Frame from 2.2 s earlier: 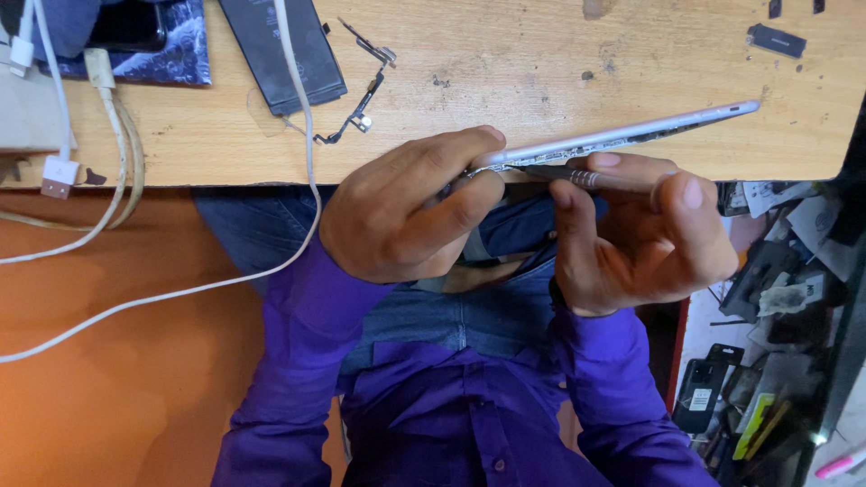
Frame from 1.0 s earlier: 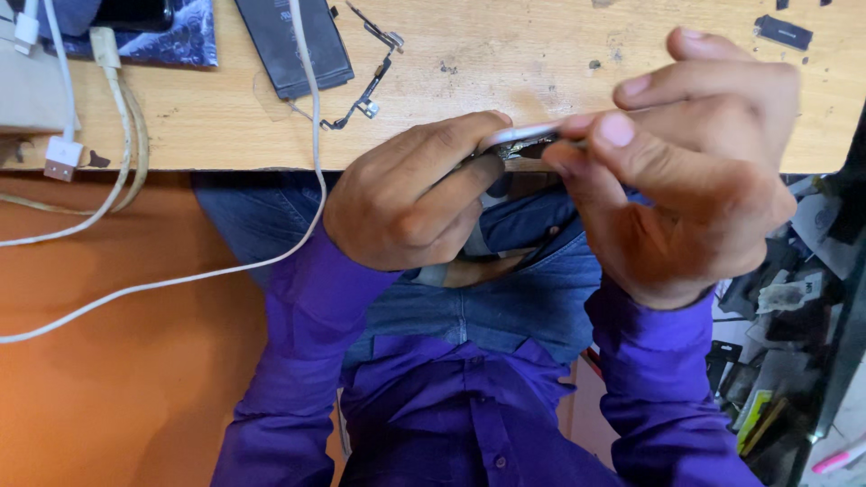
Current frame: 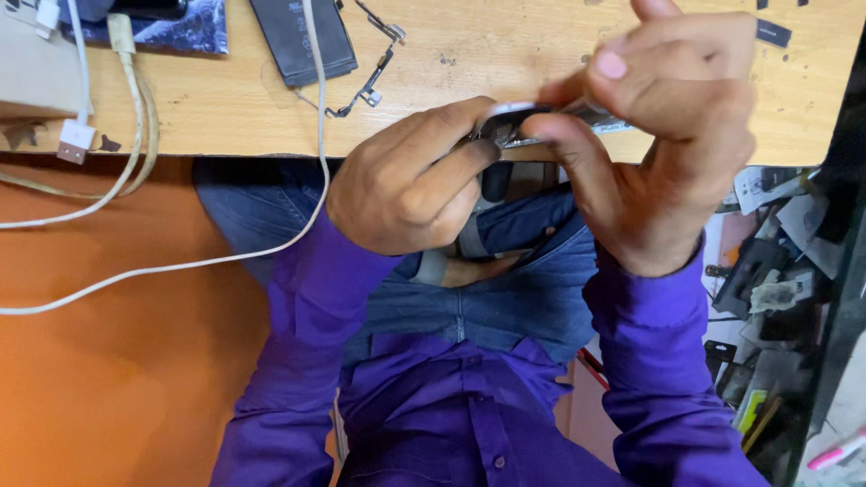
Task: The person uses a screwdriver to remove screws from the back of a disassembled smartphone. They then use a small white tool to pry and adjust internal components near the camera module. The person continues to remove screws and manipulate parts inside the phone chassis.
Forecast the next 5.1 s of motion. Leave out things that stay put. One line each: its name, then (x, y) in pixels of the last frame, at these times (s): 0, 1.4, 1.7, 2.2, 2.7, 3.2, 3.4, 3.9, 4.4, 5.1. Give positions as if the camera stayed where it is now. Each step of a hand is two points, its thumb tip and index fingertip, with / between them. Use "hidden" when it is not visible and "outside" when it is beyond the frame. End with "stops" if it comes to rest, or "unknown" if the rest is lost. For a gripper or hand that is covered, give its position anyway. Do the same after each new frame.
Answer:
silver smartphone chassis: (585, 116) (618, 124) (617, 135) (627, 135) (618, 128) (611, 121) (603, 120) (607, 98) (605, 96) (618, 101)
silver precision screwdriver: (548, 116) (733, 255) outside outside outside outside (754, 136) (653, 125) (643, 131) (675, 117)
left hand: (468, 165)/(491, 136) (459, 145)/(531, 87) (490, 138)/(554, 84) (489, 143)/(553, 83) (476, 138)/(552, 69) (476, 144)/(510, 125) (489, 147)/(514, 125) (518, 156)/(514, 121) (518, 154)/(505, 124) (501, 164)/(524, 118)
right hand: (538, 110)/(618, 75) (702, 248)/(804, 251) (839, 53)/outside outside outside outside (685, 136)/(856, 138) (583, 126)/(785, 122) (574, 125)/(773, 133) (609, 113)/(815, 123)

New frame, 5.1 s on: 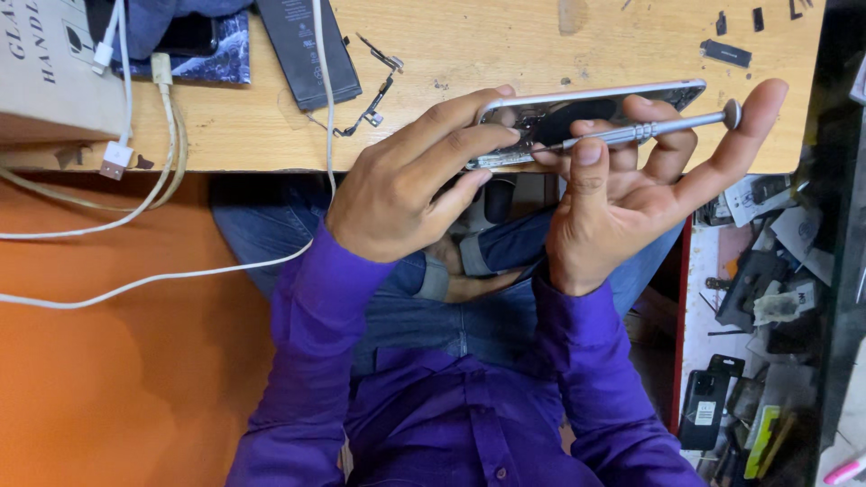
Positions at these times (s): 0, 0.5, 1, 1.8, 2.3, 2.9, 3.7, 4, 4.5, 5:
silver smartphone chassis: (582, 119) (581, 119) (578, 122) (571, 133) (571, 124) (573, 121) (574, 118) (577, 123) (569, 148) (602, 199)
silver precision screwdriver: (639, 131) (563, 145) (555, 148) (534, 125) (523, 109) (526, 103) (515, 108) (535, 101) (699, 213) hidden
left hand: (485, 179)/(499, 137) (461, 165)/(486, 126) (452, 163)/(490, 110) (456, 163)/(488, 102) (459, 166)/(482, 99) (460, 167)/(480, 93) (460, 170)/(473, 93) (465, 169)/(466, 74) (472, 167)/(489, 109) (547, 293)/(505, 232)
right hand: (579, 130)/(764, 130) (516, 149)/(665, 147) (512, 152)/(638, 147) (513, 124)/(561, 93) (503, 103)/(548, 81) (505, 85)/(547, 71) (503, 91)/(547, 78) (498, 88)/(568, 76) (739, 198)/(756, 186) (647, 232)/(647, 219)

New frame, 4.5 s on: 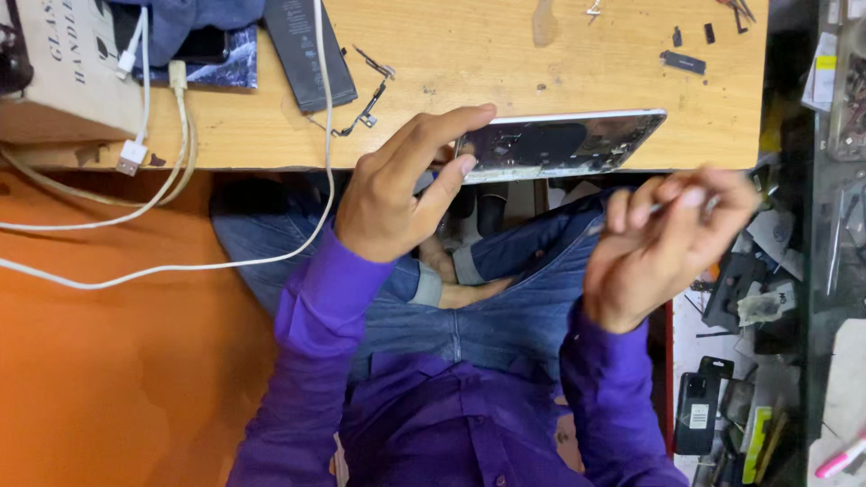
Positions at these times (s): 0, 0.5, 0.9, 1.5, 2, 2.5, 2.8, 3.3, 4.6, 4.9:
silver smartphone chassis: (555, 145) (587, 192) (573, 132) (552, 126) (561, 121) (575, 126) (558, 128) (537, 120) (548, 130) (547, 125)
silver precision screwdriver: (677, 203) hidden hidden hidden hidden hidden hidden (660, 188) (698, 207) (654, 271)
left hand: (467, 166)/(481, 111) (541, 282)/(500, 226) (536, 136)/(561, 78) (513, 130)/(533, 85) (510, 121)/(525, 84) (515, 123)/(516, 91) (503, 125)/(520, 89) (491, 117)/(498, 76) (499, 134)/(527, 94) (490, 132)/(553, 100)
right hand: (711, 187)/(726, 176) (630, 221)/(630, 210) (618, 120)/(620, 88) (636, 23)/(645, 11) unknown

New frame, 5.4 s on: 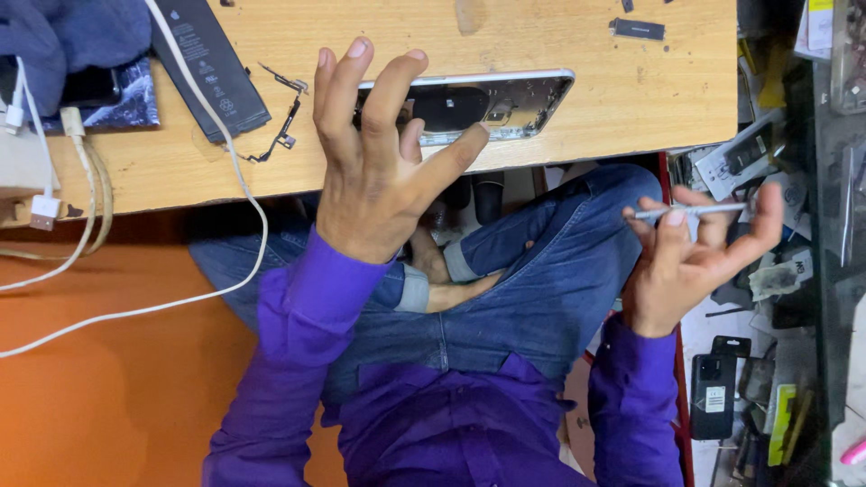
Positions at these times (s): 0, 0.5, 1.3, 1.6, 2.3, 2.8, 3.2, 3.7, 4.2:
silver smartphone chassis: (460, 108) (476, 119) (480, 120) (481, 120) (486, 121) (489, 129) (489, 130) (489, 138) (506, 142)
silver precision screwdriver: (687, 211) outside outside outside (596, 150) (579, 151) (573, 156) (639, 148) (619, 151)
left hand: (404, 137)/(471, 133) (415, 139)/(493, 141) (415, 142)/(491, 138) (430, 149)/(491, 138) (458, 169)/(475, 149) (468, 176)/(465, 161) (465, 176)/(461, 161) (464, 178)/(472, 164) (460, 182)/(493, 168)
right hand: (670, 212)/(766, 202) outside outside outside (551, 159)/(708, 140) (531, 159)/(695, 142) (526, 158)/(696, 147) (584, 145)/(757, 156) (574, 149)/(724, 158)

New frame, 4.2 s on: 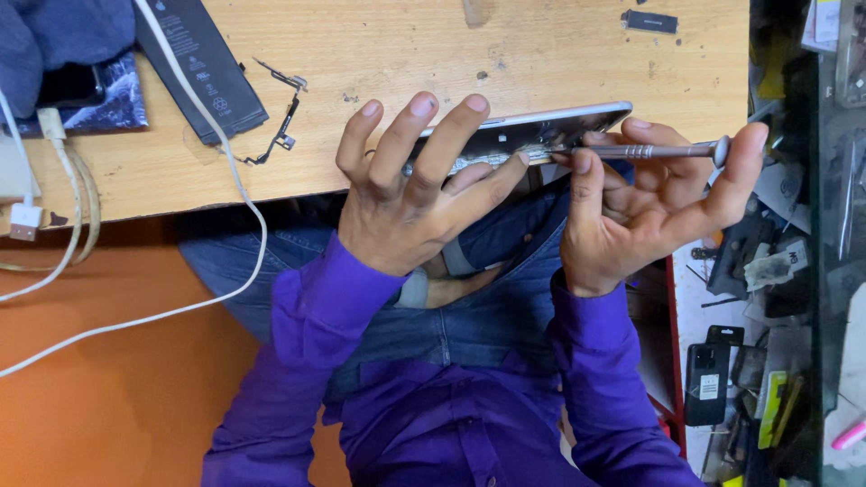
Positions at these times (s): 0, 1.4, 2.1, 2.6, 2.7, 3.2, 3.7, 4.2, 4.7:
silver smartphone chassis: (514, 139) (524, 139) (521, 131) (528, 131) (528, 132) (532, 132) (530, 134) (536, 136) (537, 130)
silver precision screwdriver: (636, 152) (628, 139) (597, 122) (600, 121) (596, 119) (604, 116) (605, 121) (611, 131) (620, 119)
right hand: (586, 148)/(751, 164) (591, 142)/(729, 134) (608, 104)/(657, 72) (600, 110)/(655, 79) (605, 109)/(644, 82) (596, 116)/(658, 82) (598, 116)/(674, 94) (598, 121)/(670, 98) (610, 112)/(685, 92)

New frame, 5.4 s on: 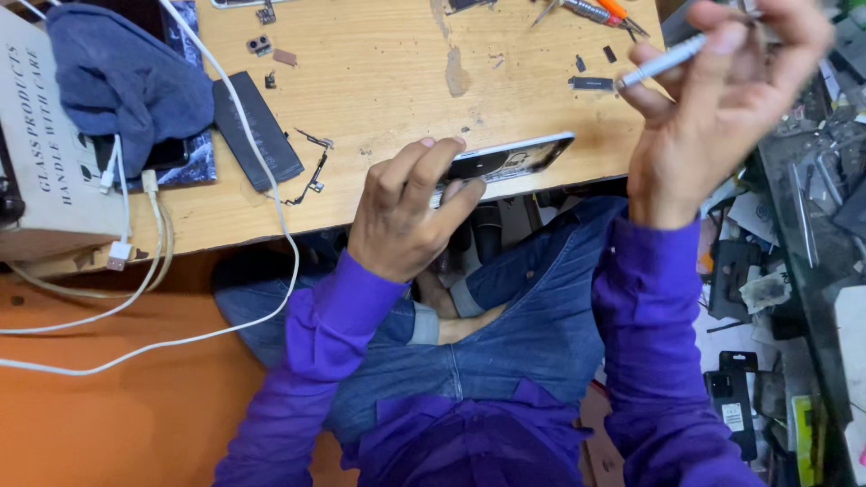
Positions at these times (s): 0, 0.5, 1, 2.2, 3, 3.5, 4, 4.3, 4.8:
silver smartphone chassis: (490, 164) (470, 156) (459, 149) (457, 145) (468, 147) stops
silver precision screwdriver: (670, 58) outside (623, 5) (534, 143) (551, 141) (531, 135) (513, 122) (502, 129) (511, 121)
left hand: (460, 194)/(474, 183) (439, 186)/(452, 164) (443, 173)/(443, 159) (447, 176)/(438, 159) (437, 174)/(437, 154) (435, 174)/(430, 153) stops
right hand: (705, 26)/outside (506, 15)/outside (602, 31)/outside (510, 158)/(653, 128) (521, 157)/(619, 119) (509, 151)/(580, 112) (496, 125)/(524, 97) (501, 125)/(521, 100) (489, 131)/(520, 97)

